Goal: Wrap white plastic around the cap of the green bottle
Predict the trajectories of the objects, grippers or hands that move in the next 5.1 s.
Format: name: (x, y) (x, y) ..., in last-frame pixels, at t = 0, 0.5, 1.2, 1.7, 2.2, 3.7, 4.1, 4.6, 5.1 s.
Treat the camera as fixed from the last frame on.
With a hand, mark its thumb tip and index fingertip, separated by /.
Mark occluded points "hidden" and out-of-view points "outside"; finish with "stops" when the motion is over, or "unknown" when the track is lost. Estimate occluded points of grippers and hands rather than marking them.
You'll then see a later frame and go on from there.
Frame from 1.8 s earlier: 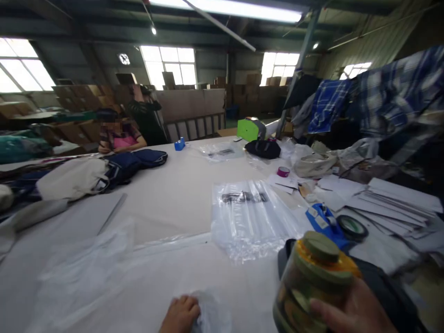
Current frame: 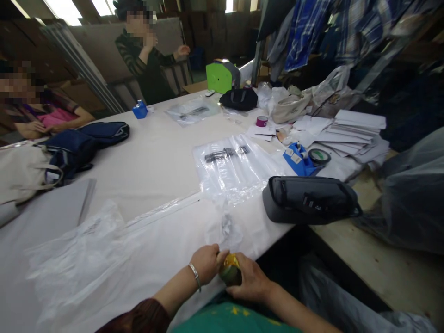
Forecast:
green bottle with yellow-trimmed flip cap: (231, 270) (233, 272) (262, 267) (275, 268) (262, 268) (256, 259) stops
crumpled white plastic piece: (228, 229) (228, 229) (257, 225) (234, 242) (261, 216) stops
left hand: (227, 252)/(218, 260) (248, 223)/(263, 209) (256, 215)/(255, 216) (230, 254)/(238, 248) (254, 269)/(261, 251) (254, 241)/(247, 238) (251, 250)/(248, 246) (253, 259)/(256, 245) (251, 239)/(251, 236)
right hand: (233, 292)/(231, 266) (234, 292)/(233, 266) (261, 277)/(259, 261) (275, 286)/(274, 256) (260, 286)/(259, 260) (254, 276)/(255, 256) (255, 278)/(255, 255) stops

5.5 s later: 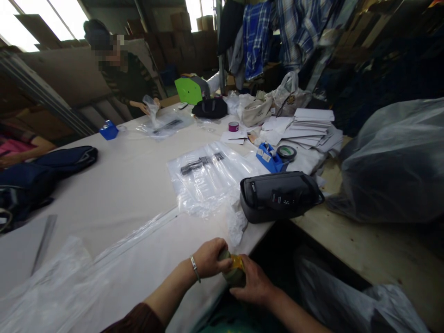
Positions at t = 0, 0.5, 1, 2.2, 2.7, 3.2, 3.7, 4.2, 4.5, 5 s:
green bottle with yellow-trimmed flip cap: (234, 271) (237, 271) (235, 271) (258, 258) (258, 253) (261, 251) (255, 255) (254, 253) (252, 252) (253, 256)
crumpled white plastic piece: (236, 224) (236, 224) (236, 224) (236, 224) (236, 224) (236, 224) (235, 223) (231, 241) (240, 234) (233, 238)
left hand: (229, 263)/(227, 253) (228, 272)/(231, 254) (224, 272)/(228, 257) (260, 272)/(267, 239) (268, 265)/(268, 241) (269, 261)/(262, 223) (227, 223)/(222, 209) (218, 242)/(225, 234) (240, 267)/(239, 237) (231, 237)/(232, 234)
right hand: (237, 291)/(236, 267) (238, 292)/(236, 266) (237, 292)/(237, 267) (244, 282)/(236, 261) unknown

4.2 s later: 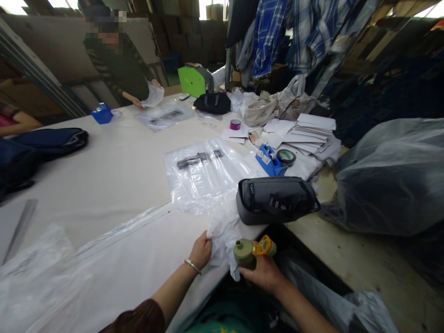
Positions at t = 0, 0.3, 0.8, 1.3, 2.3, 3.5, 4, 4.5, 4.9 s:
green bottle with yellow-trimmed flip cap: (246, 256) (244, 255) (245, 259) (239, 262) (233, 261) (239, 282) (238, 280) (242, 278) (242, 275)
crumpled white plastic piece: (224, 242) (234, 236) (227, 239) (232, 237) (229, 239) hidden (224, 241) (225, 246) (228, 241)
left hand: (211, 242)/(218, 235) (231, 269)/(233, 239) (225, 239)/(226, 235) (230, 241)/(232, 237) (225, 234)/(229, 236) unknown
right hand: (243, 267)/(245, 242) (240, 266)/(242, 241) (242, 272)/(243, 245) (237, 277)/(238, 257) (235, 278)/(233, 254) (236, 290)/(234, 259) (233, 285)/(230, 259) (239, 287)/(233, 258) (238, 285)/(234, 258)

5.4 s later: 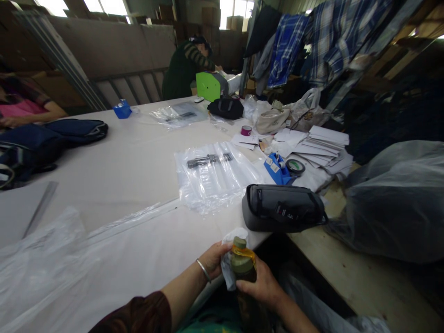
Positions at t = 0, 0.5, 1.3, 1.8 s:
green bottle with yellow-trimmed flip cap: (245, 272) (242, 270) (241, 271) (258, 288)
crumpled white plastic piece: (231, 248) (230, 257) (231, 241) (195, 251)
left hand: (234, 245)/(242, 245) (232, 233)/(243, 247) (227, 229)/(238, 238) (193, 250)/(193, 248)
right hand: (240, 286)/(238, 254) (240, 289)/(236, 261) (239, 284)/(238, 257) (255, 302)/(256, 261)

